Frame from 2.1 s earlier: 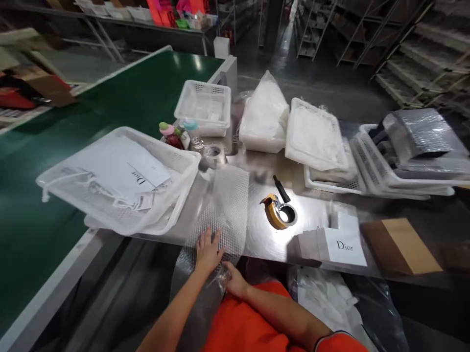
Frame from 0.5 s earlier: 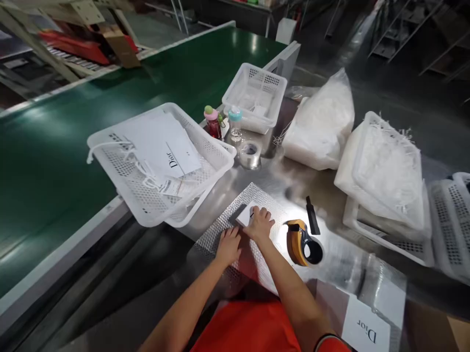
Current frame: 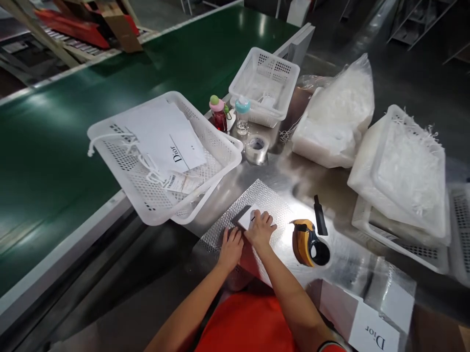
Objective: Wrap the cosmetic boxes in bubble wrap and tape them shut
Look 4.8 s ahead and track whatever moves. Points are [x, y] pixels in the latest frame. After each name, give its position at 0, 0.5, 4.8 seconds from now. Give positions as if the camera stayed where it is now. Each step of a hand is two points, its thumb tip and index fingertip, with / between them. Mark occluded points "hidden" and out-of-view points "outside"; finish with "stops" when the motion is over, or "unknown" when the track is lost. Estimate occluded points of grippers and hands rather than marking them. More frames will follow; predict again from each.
left hand: [239, 244]/[243, 237] [235, 254]/[238, 238] unknown

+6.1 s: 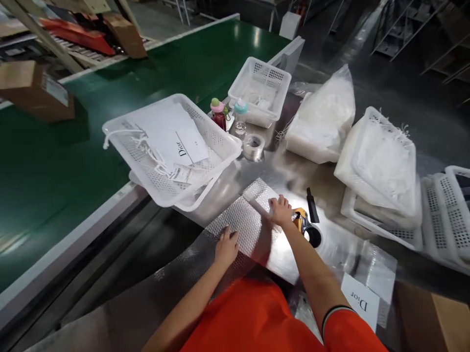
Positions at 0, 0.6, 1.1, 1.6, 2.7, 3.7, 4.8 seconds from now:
white Dior cosmetic box: [269, 202] [270, 205] [270, 205] [270, 205] [270, 205] [264, 210] [251, 233]
long bubble wrap sheet: [235, 233] [244, 233] [237, 237] [227, 249] [222, 252] hidden hidden
black utility knife: [312, 206] [312, 201] [262, 208] [244, 213] [316, 210] stops
cut piece of bubble wrap: hidden hidden hidden hidden [262, 210] [258, 213] [251, 232]
left hand: [235, 246]/[238, 233] [235, 242]/[238, 232] [240, 227]/[238, 209] [236, 226]/[236, 208] [229, 215]/[228, 214] [250, 216]/[250, 217] [255, 250]/[262, 234]
right hand: [270, 217]/[272, 202] [312, 206]/[315, 203] [269, 212]/[267, 210] [246, 216]/[247, 215] [303, 201]/[307, 197] [260, 213]/[266, 203] [299, 239]/[300, 242]

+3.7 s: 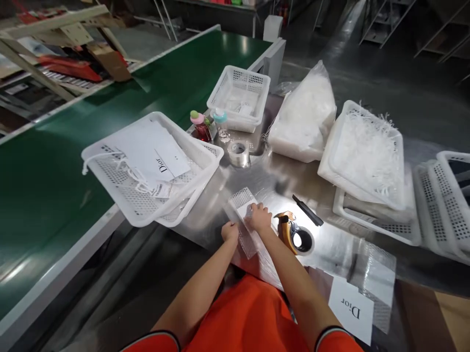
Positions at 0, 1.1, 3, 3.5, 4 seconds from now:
white Dior cosmetic box: [250, 215] [236, 241] [239, 238] stops
yellow tape dispenser: [294, 234] [291, 233] [251, 292] [249, 272] hidden
cut piece of bubble wrap: [246, 219] [237, 240] [240, 237] stops
left hand: [237, 223]/[239, 223] [241, 258]/[248, 241] [234, 244]/[231, 232] [233, 252]/[236, 227] [253, 242]/[245, 227]
right hand: [246, 219]/[252, 208] [287, 243]/[289, 246] [254, 307]/[252, 312] [254, 266]/[254, 279] unknown

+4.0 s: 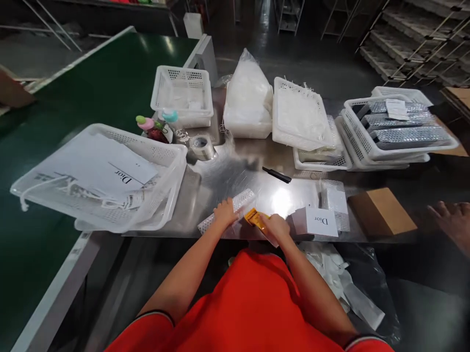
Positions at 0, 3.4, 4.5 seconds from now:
white Dior cosmetic box: [231, 209] [333, 190] [333, 190]
cut piece of bubble wrap: [229, 210] [331, 190] [331, 190]
left hand: [242, 210]/[231, 202] [184, 282]/[204, 289] [219, 229]/[216, 217]

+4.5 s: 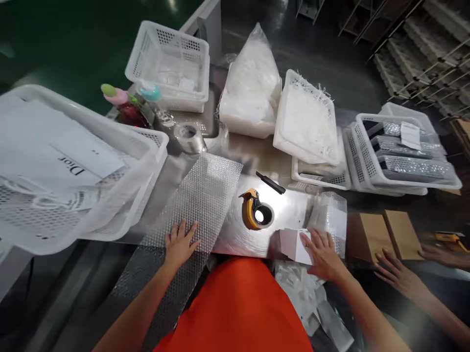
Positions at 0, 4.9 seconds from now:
white Dior cosmetic box: [295, 245] [205, 191]
long bubble wrap sheet: [189, 220] [166, 242]
right hand: [308, 263]/[300, 232] [206, 194]/[206, 181]

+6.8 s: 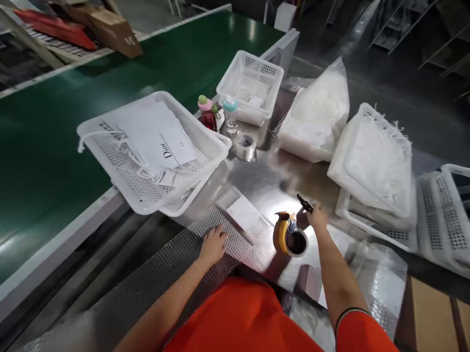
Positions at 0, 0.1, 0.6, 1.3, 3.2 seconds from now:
long bubble wrap sheet: [195, 254] [195, 254] [183, 262] [173, 272] [118, 323]
black utility knife: [306, 204] [306, 206] [234, 227] [219, 231] [319, 227]
left hand: [222, 246]/[227, 235] [221, 243]/[227, 233] [212, 237]/[213, 218] [209, 235]/[209, 218] [227, 221]/[228, 222]
right hand: [307, 210]/[310, 205] [311, 213]/[312, 208] [243, 232]/[240, 232] [227, 238]/[229, 238] [237, 228]/[237, 212]

